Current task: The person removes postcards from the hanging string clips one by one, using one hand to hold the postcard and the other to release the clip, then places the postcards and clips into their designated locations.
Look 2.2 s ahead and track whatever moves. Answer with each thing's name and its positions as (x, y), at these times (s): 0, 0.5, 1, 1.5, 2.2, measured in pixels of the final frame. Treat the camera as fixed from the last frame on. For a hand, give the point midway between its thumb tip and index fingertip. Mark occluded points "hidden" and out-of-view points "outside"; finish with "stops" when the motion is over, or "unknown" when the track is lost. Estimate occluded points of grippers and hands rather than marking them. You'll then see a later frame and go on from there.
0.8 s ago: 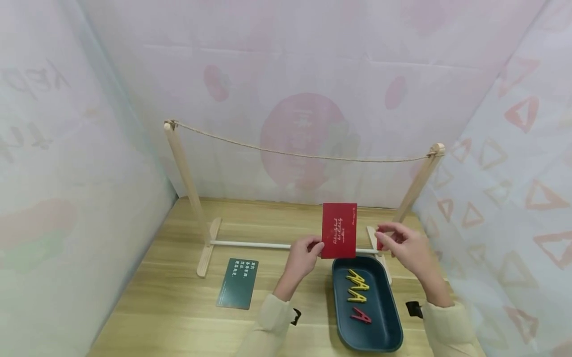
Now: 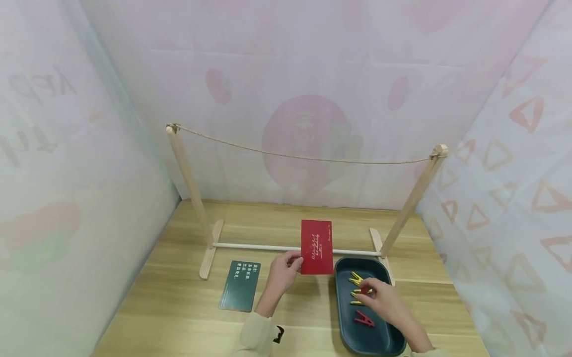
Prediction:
red postcard: (316, 247) (297, 250) (278, 254) (265, 265) (248, 277)
red clothespin: (366, 290) (358, 310) (356, 317) hidden hidden
left hand: (296, 256) (276, 257) (255, 261) (244, 270) (226, 282)
right hand: (348, 291) (342, 316) (342, 321) (344, 324) (345, 326)

